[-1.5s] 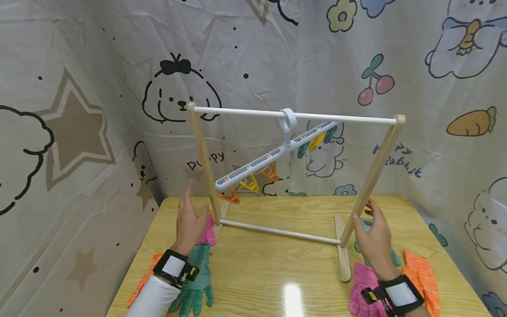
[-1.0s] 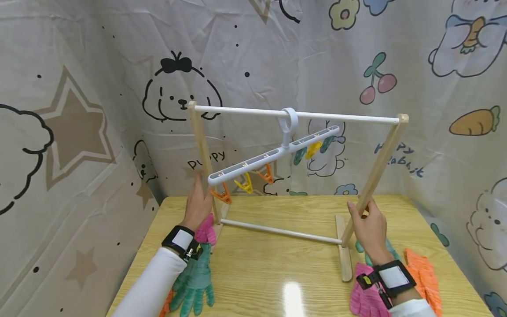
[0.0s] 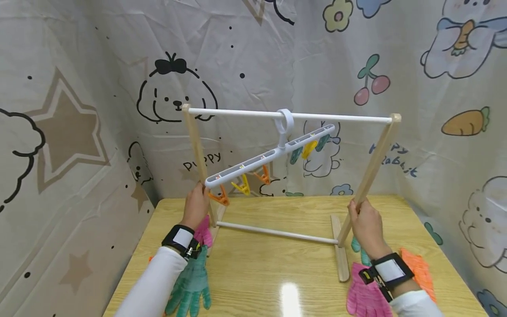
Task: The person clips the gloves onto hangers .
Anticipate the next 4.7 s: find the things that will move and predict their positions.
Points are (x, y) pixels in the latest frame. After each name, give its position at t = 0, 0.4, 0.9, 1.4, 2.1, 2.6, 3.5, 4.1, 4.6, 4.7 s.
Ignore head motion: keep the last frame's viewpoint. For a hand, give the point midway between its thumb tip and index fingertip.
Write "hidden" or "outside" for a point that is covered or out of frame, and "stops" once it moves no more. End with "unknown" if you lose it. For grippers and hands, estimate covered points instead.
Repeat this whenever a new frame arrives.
wooden rack with white rails: (270, 114) (268, 115) (268, 116) (268, 119) (268, 123) stops
white hanger with colored clips: (281, 150) (283, 149) (280, 153) (282, 154) (284, 156) (283, 161) stops
left hand: (205, 187) (204, 189) (202, 195) (202, 199) (201, 206) (200, 208) stops

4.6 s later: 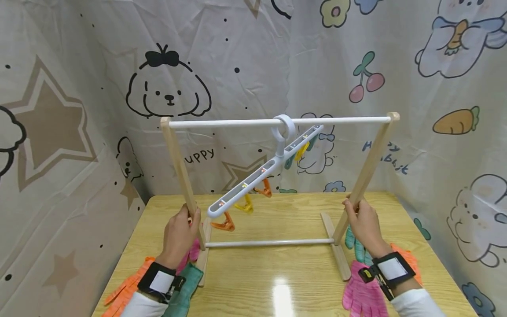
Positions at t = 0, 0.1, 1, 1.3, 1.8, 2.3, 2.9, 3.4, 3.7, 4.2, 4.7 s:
green knit glove: (182, 297) (182, 297) (182, 297) (182, 297) (182, 297) (182, 297) (182, 297) (182, 297) (184, 281) stops
left hand: (195, 208) (194, 208) (196, 229) (212, 241) (229, 253) (231, 261) (205, 264) (185, 274) (183, 284) (185, 295) (180, 296)
right hand: (337, 198) (338, 198) (343, 224) (341, 235) (338, 242) (329, 249) (307, 254) (296, 255) (290, 255) (281, 255) (276, 254)

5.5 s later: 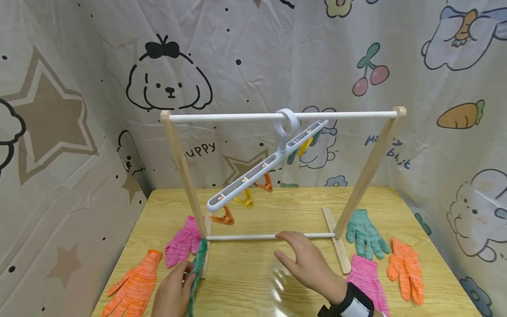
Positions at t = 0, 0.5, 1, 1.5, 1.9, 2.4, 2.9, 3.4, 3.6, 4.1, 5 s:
white hanger with colored clips: (281, 154) (281, 154) (281, 154) (281, 154) (281, 153) (280, 155) (280, 154) (279, 154) (278, 153) (276, 151) (270, 151)
green knit glove: (196, 269) (203, 258) (207, 250) (211, 251) (211, 252) (218, 257) (215, 260) (216, 263) (222, 262) (227, 265) (222, 270)
left hand: (192, 268) (200, 256) (205, 249) (207, 248) (208, 248) (209, 250) (208, 251) (208, 252) (209, 252) (210, 254) (211, 249)
right hand: (269, 240) (264, 230) (250, 223) (231, 219) (221, 217) (213, 215) (209, 218) (211, 216) stops

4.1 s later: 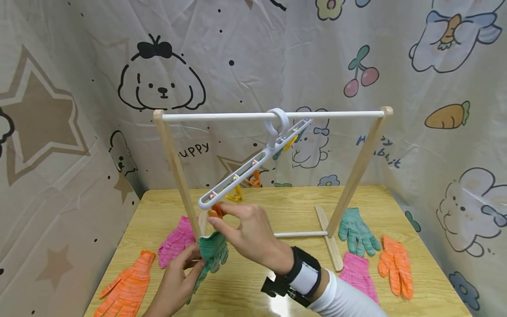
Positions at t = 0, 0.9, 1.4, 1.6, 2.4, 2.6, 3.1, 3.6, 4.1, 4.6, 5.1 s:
white hanger with colored clips: (269, 151) (263, 150) (262, 150) (262, 150) (260, 150) (263, 151) (268, 152) (273, 151) (278, 149) stops
green knit glove: (212, 253) (212, 254) (213, 251) (214, 251) (211, 248) (210, 247) (208, 248) (214, 244) (221, 234) (223, 230) (216, 207)
left hand: (204, 253) (205, 248) (206, 245) (206, 245) (205, 240) (204, 239) (203, 240) (200, 233) (202, 233) stops
right hand: (207, 212) (207, 214) (206, 215) (207, 216) (205, 217) (204, 218) (204, 218) (203, 211) (204, 204) (204, 195) (207, 191)

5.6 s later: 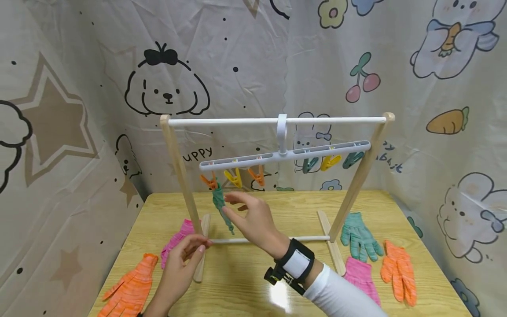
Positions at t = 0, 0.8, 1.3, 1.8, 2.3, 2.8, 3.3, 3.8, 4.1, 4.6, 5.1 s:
pink knit glove: (360, 280) (360, 280) (360, 280) (360, 280) (360, 280) (360, 280) (360, 280) (360, 280) (354, 297) (356, 297) (358, 297)
left hand: (204, 238) (209, 244) (212, 246) (214, 248) (224, 255) (245, 266) (256, 276) (268, 280) (271, 284) (275, 287) (278, 289)
right hand: (220, 201) (243, 224) (248, 233) (253, 240) (267, 244) (288, 242) (313, 246) (336, 255) (345, 259) (348, 270) (351, 269)

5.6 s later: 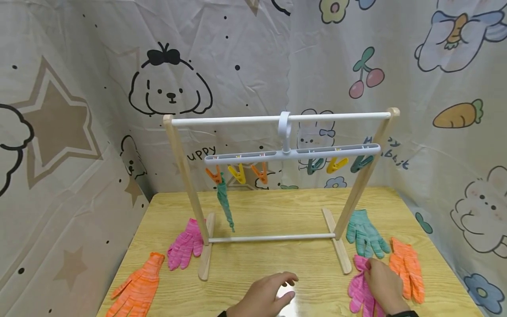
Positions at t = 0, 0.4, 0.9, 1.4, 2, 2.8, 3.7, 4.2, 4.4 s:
pink knit glove: (361, 287) (362, 283) (359, 276) (353, 265) (338, 254) (321, 242) (299, 238) (290, 236) (288, 236)
left hand: (290, 282) (292, 278) (291, 275) (291, 271) (284, 259) (271, 240) (257, 220) (249, 210) (247, 205)
right hand: (356, 268) (356, 260) (353, 252) (345, 244) (334, 235) (319, 229) (296, 223) (287, 222) (284, 222)

